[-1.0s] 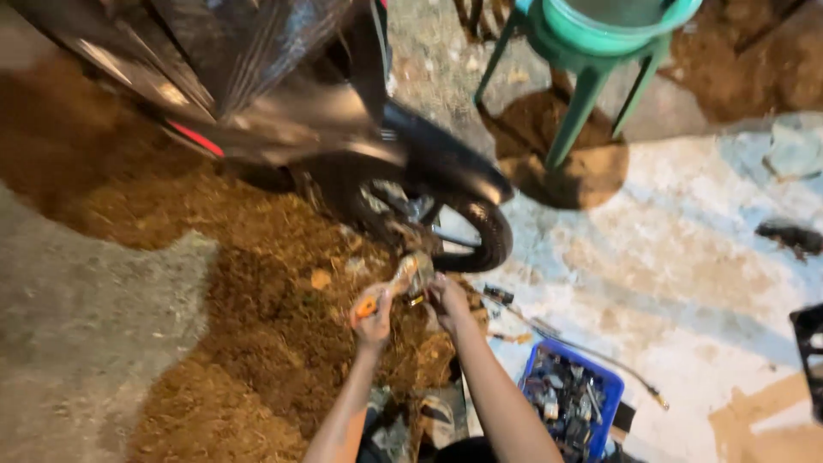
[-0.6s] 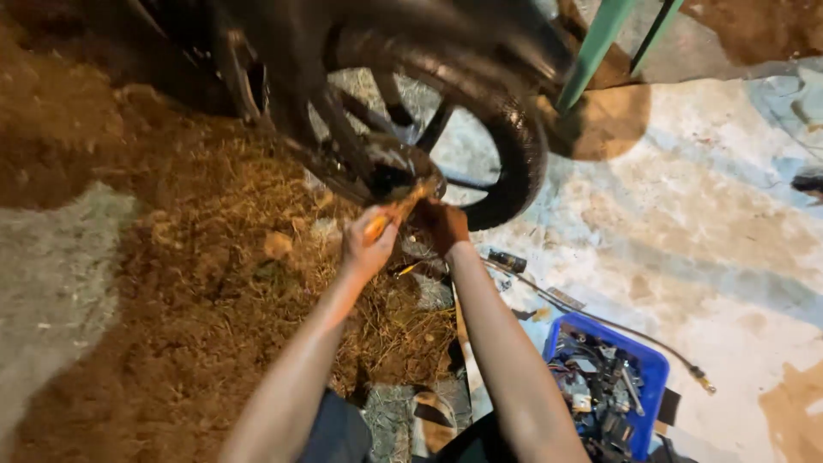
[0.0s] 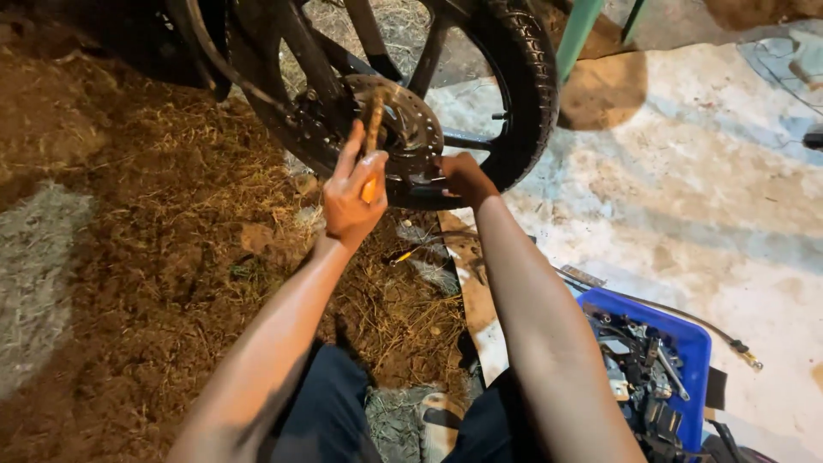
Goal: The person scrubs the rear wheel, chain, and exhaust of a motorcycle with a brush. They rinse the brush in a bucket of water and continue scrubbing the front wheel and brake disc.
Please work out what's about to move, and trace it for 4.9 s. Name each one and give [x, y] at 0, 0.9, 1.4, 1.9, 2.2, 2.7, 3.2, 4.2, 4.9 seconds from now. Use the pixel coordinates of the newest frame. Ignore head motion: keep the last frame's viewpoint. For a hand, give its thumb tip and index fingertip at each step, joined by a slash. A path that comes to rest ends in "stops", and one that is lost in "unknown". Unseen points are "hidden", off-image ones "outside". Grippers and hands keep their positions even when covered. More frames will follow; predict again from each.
paintbrush with orange handle: [374, 132] [392, 128] [424, 186] [337, 166] [333, 167] [389, 171] [400, 159] [363, 99] [348, 91]
left hand: [380, 163]/[383, 153] [393, 178]/[402, 169] [425, 216]/[434, 213] [350, 183]/[355, 176] [327, 177]/[323, 168] [371, 171]/[380, 162] [397, 183]/[387, 172] [378, 159]/[378, 148] [340, 157]/[331, 132]
right hand: [432, 159]/[430, 170] [457, 138]/[453, 143] [457, 146]/[452, 154] [415, 190]/[418, 187] [408, 189]/[406, 183] [401, 185]/[394, 177] [417, 148]/[401, 144] [401, 111]/[398, 111] [365, 106]/[360, 106]

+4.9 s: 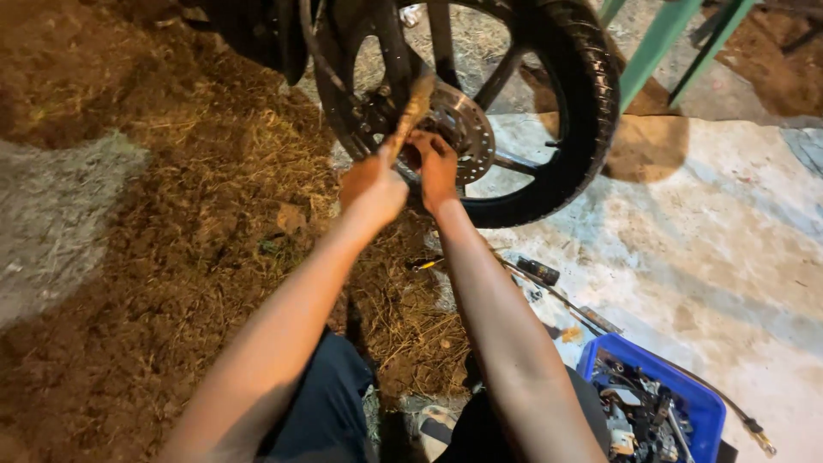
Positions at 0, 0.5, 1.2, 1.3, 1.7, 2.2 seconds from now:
paintbrush with orange handle: [409, 120] [365, 156] [357, 147] [360, 152] [366, 160] [364, 201]
left hand: [387, 177]/[384, 153] [349, 189]/[351, 174] [342, 179]/[341, 163] [345, 182]/[341, 168] [346, 189]/[346, 178] [333, 216]/[343, 201]
right hand: [417, 137]/[412, 135] [390, 164]/[392, 163] [391, 168]/[397, 160] [390, 170]/[396, 161] [389, 173]/[393, 165] [404, 191]/[391, 195]

